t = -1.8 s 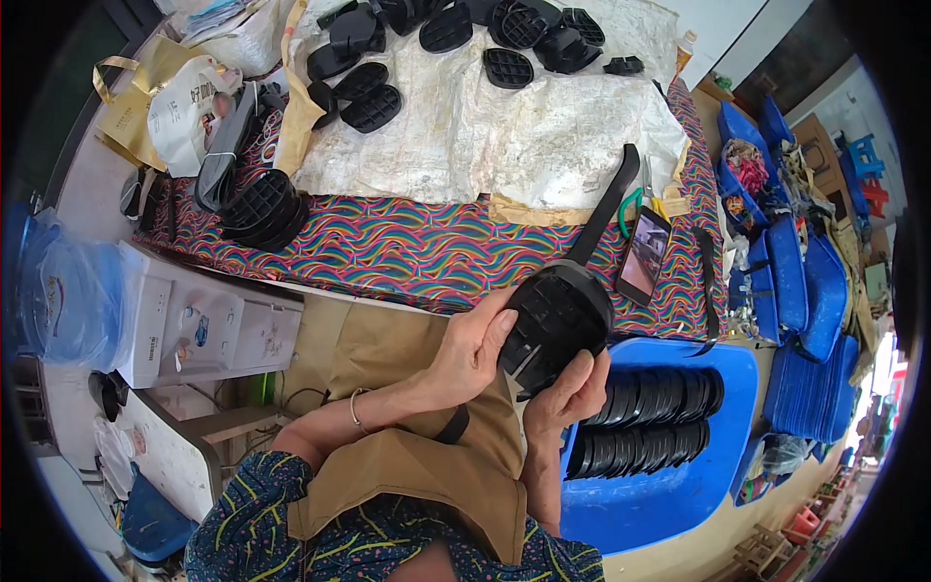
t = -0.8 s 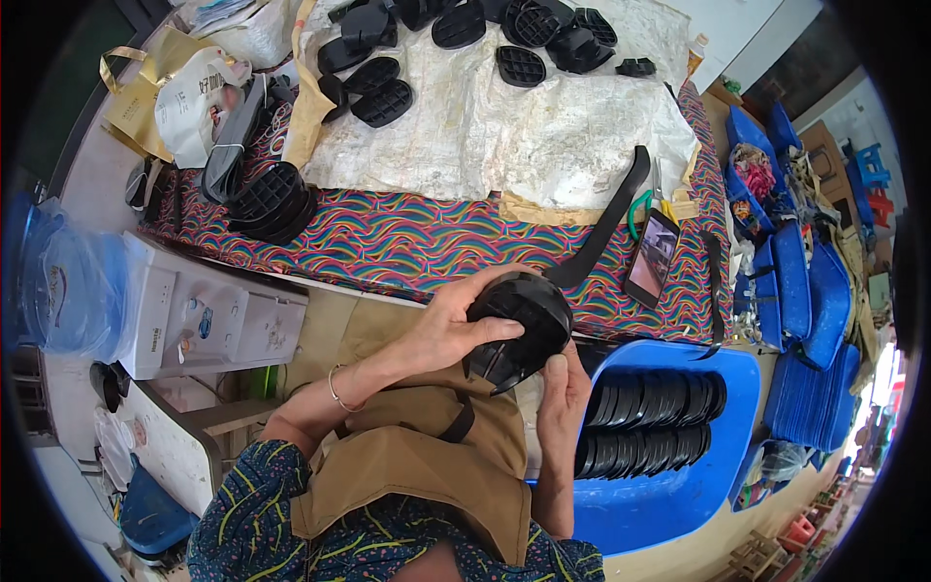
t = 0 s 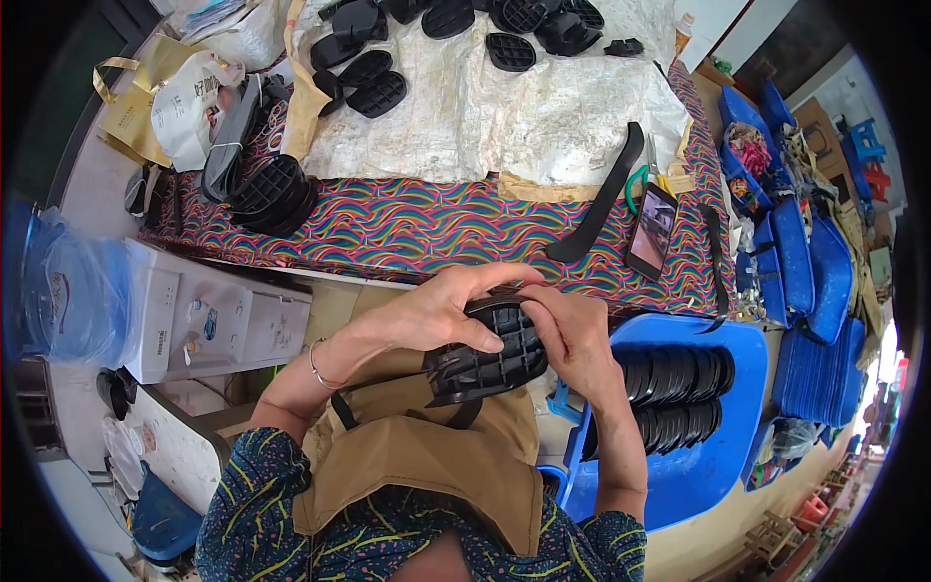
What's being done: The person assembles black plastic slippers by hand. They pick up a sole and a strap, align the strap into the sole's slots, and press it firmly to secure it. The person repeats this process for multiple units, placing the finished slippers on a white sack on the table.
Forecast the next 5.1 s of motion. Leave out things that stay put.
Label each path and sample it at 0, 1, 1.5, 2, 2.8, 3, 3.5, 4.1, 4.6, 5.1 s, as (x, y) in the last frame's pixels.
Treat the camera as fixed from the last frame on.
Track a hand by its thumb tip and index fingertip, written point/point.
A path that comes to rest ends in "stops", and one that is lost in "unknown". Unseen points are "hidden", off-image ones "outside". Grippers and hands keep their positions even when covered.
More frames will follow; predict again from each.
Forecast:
black plastic heel piece: (487, 349) (502, 304) (500, 286) (496, 269) (515, 315) (522, 317) (525, 300) (536, 286) (495, 255) (468, 256)
left hand: (498, 352)/(540, 278) (506, 302)/(508, 239) (506, 280)/(485, 216) (499, 265)/(472, 202) (493, 266)/(521, 254) (482, 249)/(520, 260) (524, 251)/(529, 263) (495, 281)/(512, 247) (454, 252)/(472, 215) (454, 262)/(452, 208)
right hand: (530, 308)/(525, 291) (551, 295)/(552, 260) (540, 293)/(549, 252) (523, 310)/(522, 282) (566, 271)/(553, 267) (577, 279)/(566, 269) (569, 277)/(572, 261) (583, 285)/(589, 268) (509, 276)/(527, 231) (482, 274)/(480, 234)

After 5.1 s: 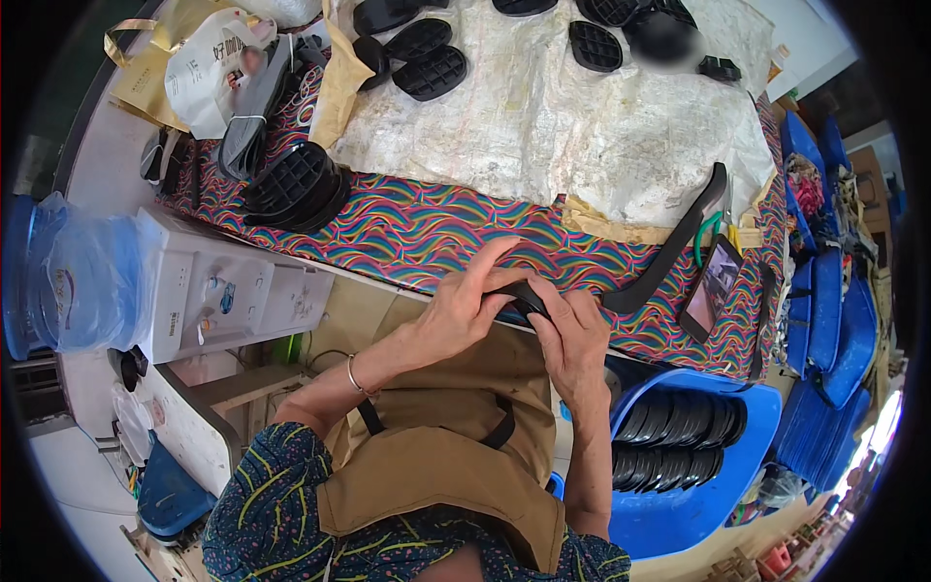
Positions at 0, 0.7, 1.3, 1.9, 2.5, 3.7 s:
black plastic heel piece: (521, 298) (538, 307) (533, 297) (563, 287) (571, 306) (565, 296)
left hand: (503, 297)/(512, 241) (505, 301)/(531, 281) (502, 280)/(493, 270) (538, 293)/(558, 258) (529, 305)/(567, 280) (535, 302)/(580, 293)
right hand: (532, 319)/(540, 279) (532, 319)/(549, 291) (543, 304)/(560, 282) (606, 319)/(601, 295) (598, 300)/(596, 301) (580, 286)/(578, 300)

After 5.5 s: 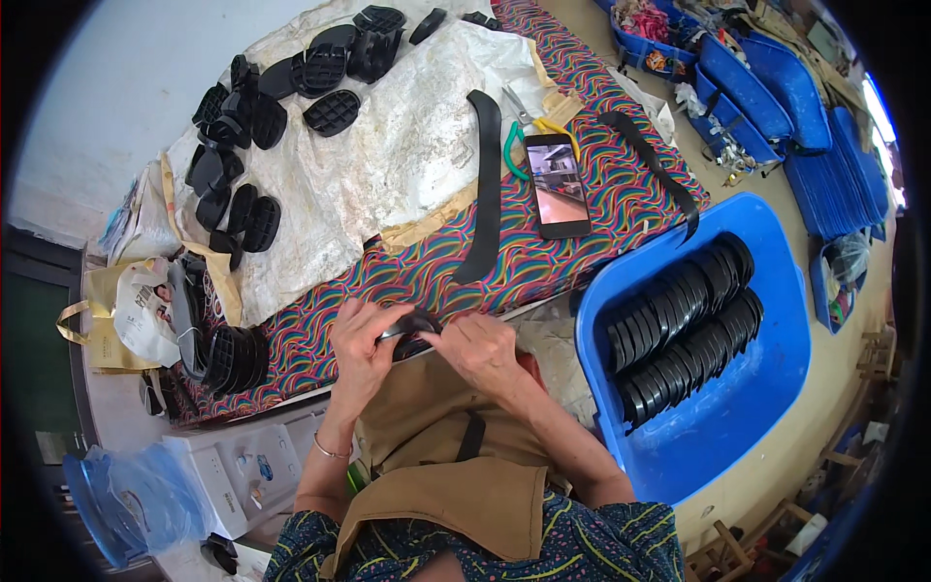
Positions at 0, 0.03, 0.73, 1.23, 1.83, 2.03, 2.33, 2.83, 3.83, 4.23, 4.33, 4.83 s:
black plastic heel piece: (412, 332) (412, 333) (454, 352) (484, 327) (469, 345) (469, 349) (459, 357) (452, 372) (443, 381) (449, 383) (445, 384) (427, 377)
left hand: (403, 328)/(406, 308) (403, 332)/(408, 313) (429, 385)/(458, 385) (397, 336)/(409, 293) (416, 324)/(444, 333) (424, 343)/(442, 347) (411, 333)/(429, 340) (413, 340)/(429, 336) (422, 351)/(433, 343) (425, 355)/(440, 347) (426, 355)/(440, 347) (403, 327)/(422, 329)
right hand: (429, 336)/(455, 343) (433, 343)/(458, 352) (500, 313)/(461, 320) (543, 315)/(503, 308) (529, 332)/(496, 328) (527, 331)/(497, 326) (507, 324)/(489, 348) (476, 332)/(488, 359) (455, 332)/(460, 358) (452, 349)/(470, 365) (448, 348)/(470, 362) (462, 344)/(445, 352)

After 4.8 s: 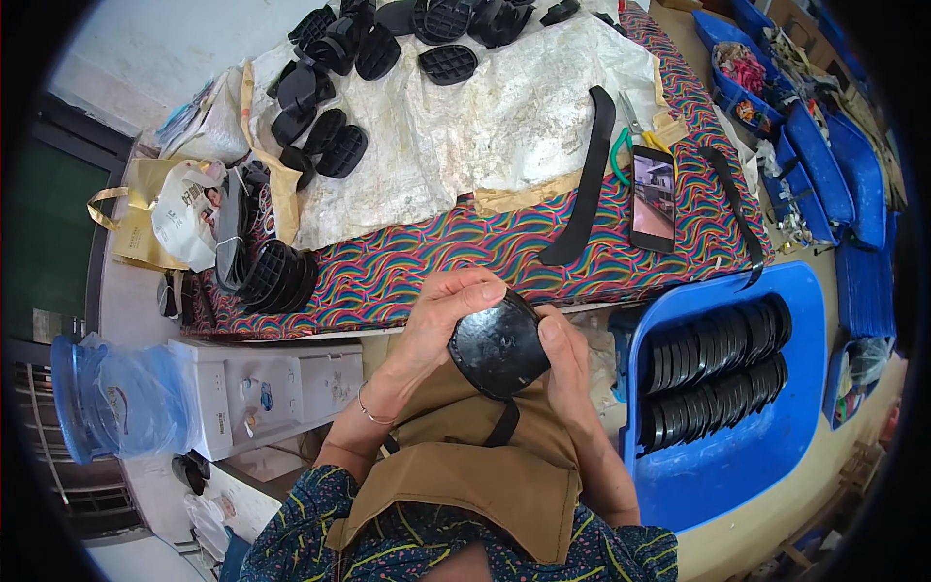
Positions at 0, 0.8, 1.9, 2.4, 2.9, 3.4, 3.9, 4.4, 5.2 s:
black plastic heel piece: (499, 343) (482, 314) (484, 291) (460, 282) (470, 275) (261, 248) (274, 258) (282, 265) (282, 294)
stack of black heel pieces: (276, 279) (276, 279) (276, 279) (276, 279) (276, 279) (276, 279) (276, 279) (285, 284) (270, 315)
left hand: (493, 286)/(508, 294) (424, 247)/(490, 246) (417, 243)/(474, 230) (400, 225)/(446, 217) (414, 264)/(450, 191) (293, 258)/(256, 222) (300, 267)/(268, 237) (291, 275)/(263, 240) (260, 315)/(243, 296)
right hand: (546, 319)/(520, 324) (538, 320)/(518, 281) (476, 348)/(535, 257) (536, 316)/(529, 278) (540, 305)/(530, 296) (490, 321)/(490, 335) (392, 323)/(394, 326) (306, 271)/(314, 262) (297, 328)/(294, 258)

